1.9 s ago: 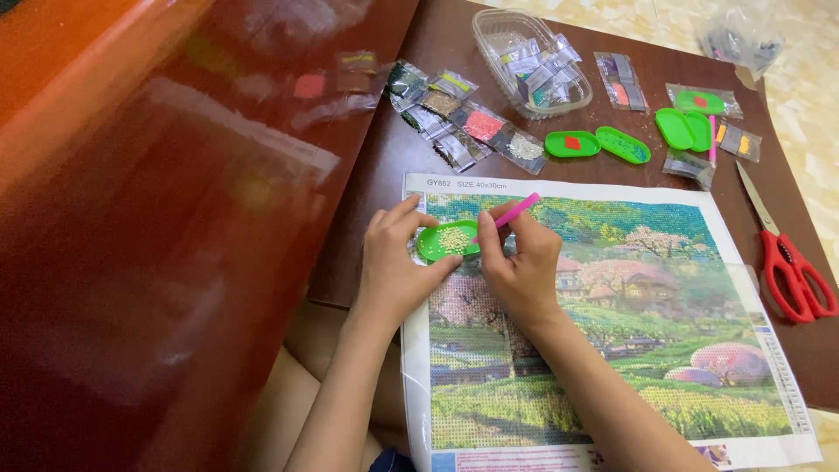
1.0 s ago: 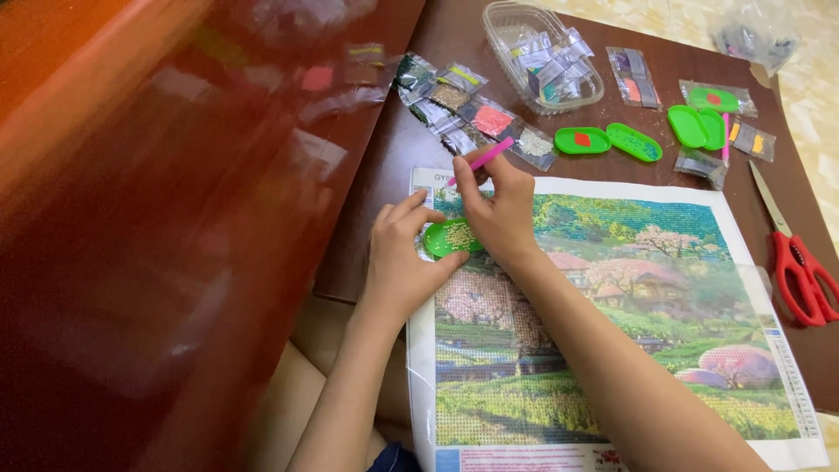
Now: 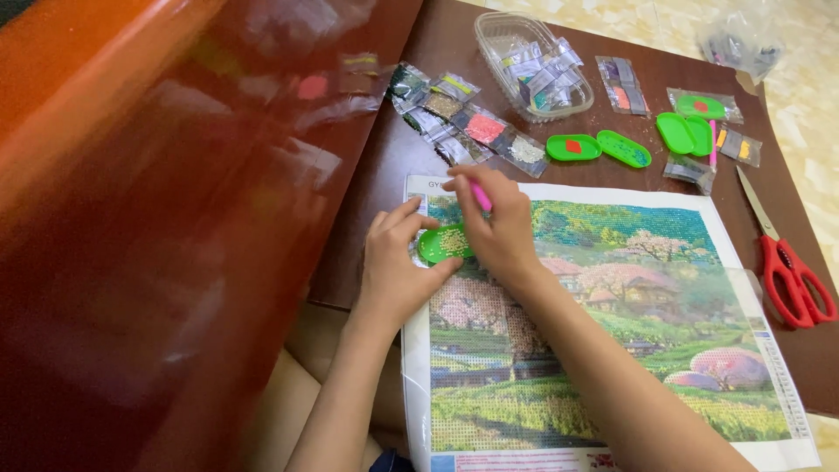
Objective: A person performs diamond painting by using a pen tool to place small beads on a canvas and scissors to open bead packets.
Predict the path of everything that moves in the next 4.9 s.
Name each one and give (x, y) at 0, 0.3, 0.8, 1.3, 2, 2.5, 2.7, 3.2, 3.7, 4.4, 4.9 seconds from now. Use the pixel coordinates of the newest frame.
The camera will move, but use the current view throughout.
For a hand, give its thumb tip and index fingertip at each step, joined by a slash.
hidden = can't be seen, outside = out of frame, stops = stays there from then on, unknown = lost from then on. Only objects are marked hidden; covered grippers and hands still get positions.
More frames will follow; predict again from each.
pink diamond painting pen: (477, 193) (457, 213) (454, 220) (452, 222) (454, 229) (457, 232) (457, 232) (518, 226) (531, 219) (493, 230) (501, 214)
right hand: (459, 178)/(446, 176) (440, 199)/(431, 199) (437, 205)/(428, 204) (433, 207)/(423, 202) (433, 212)/(426, 209) (435, 213)/(427, 211) (435, 213)/(428, 212) (497, 202)/(473, 177) (494, 204)/(481, 219) (456, 225)/(461, 239) (463, 212)/(464, 232)

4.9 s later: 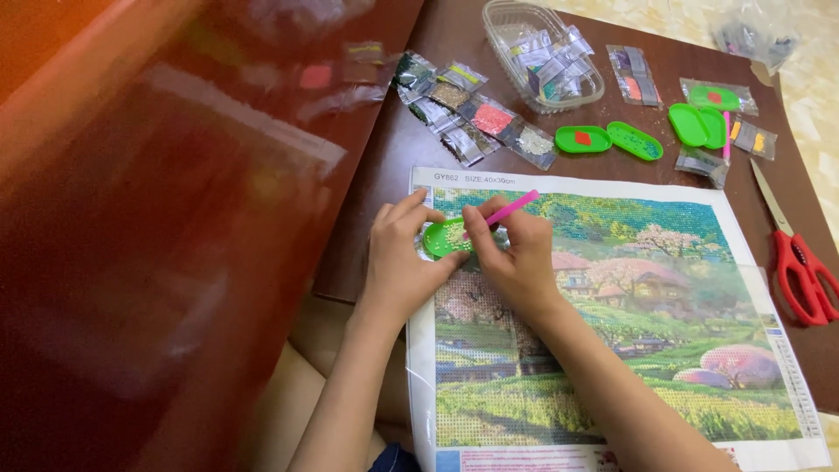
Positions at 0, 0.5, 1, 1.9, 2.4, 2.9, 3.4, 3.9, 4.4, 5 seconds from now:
pink diamond painting pen: (505, 211) (502, 213) (504, 206) (514, 175) (488, 164) (485, 164) (485, 164) (513, 212) (496, 219) (497, 164)
right hand: (466, 209)/(467, 229) (464, 211)/(467, 232) (466, 204)/(467, 226) (476, 171)/(473, 193) (452, 159)/(455, 178) (449, 159)/(454, 179) (449, 160)/(452, 179) (473, 210)/(473, 231) (458, 217)/(462, 232) (458, 157)/(462, 178)

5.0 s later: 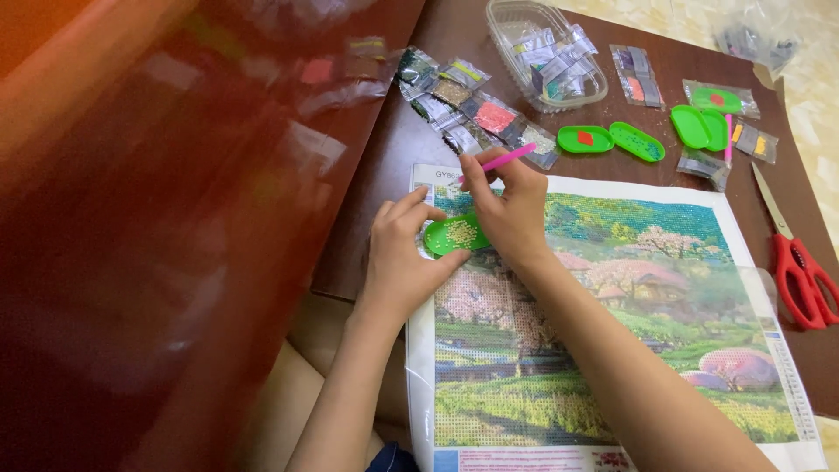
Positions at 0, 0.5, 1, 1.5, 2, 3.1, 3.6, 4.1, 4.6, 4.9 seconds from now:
pink diamond painting pen: (499, 161) (491, 161) (494, 161) (499, 162) (520, 217) (484, 229) (503, 207) (494, 161) stops
right hand: (461, 153)/(464, 175) (456, 157)/(459, 177) (459, 155)/(458, 174) (463, 153)/(462, 170) (476, 205)/(472, 203) (451, 227)/(448, 237) (463, 206)/(460, 213) (462, 159)/(463, 172) (458, 160)/(458, 174) (458, 160)/(456, 175)

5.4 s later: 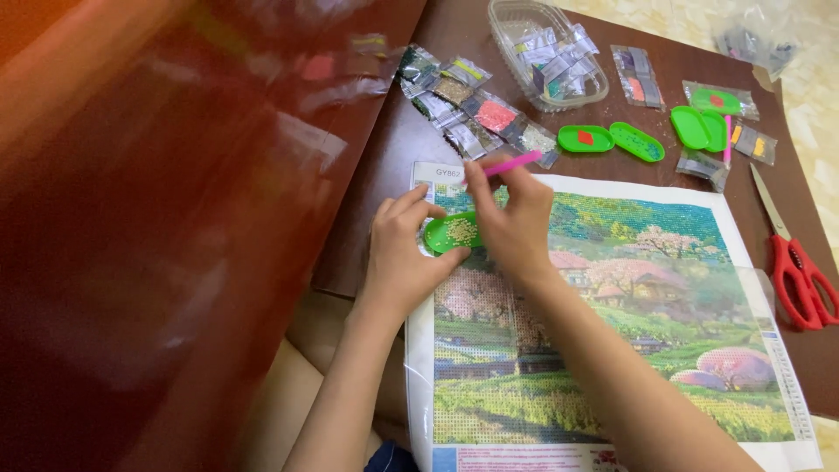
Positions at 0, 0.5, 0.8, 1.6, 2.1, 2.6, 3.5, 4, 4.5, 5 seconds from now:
pink diamond painting pen: (505, 167) (485, 225) (493, 221) (496, 214) (500, 163) (496, 165) (515, 175) (514, 215) (523, 201) (513, 205)
right hand: (469, 163)/(464, 175) (449, 223)/(446, 235) (457, 218)/(454, 230) (459, 210)/(459, 219) (467, 158)/(464, 172) (463, 161)/(463, 176) (483, 172)/(473, 188) (475, 212)/(472, 222) (482, 196)/(476, 209) (478, 202)/(475, 219)

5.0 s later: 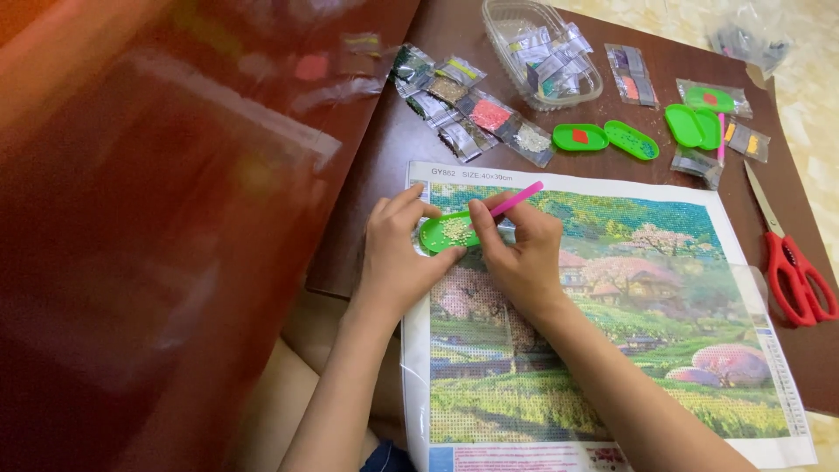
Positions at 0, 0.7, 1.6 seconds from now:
pink diamond painting pen: (509, 203) (502, 205) (496, 159)
right hand: (473, 200)/(471, 217) (468, 202)/(463, 217) (465, 163)/(464, 165)

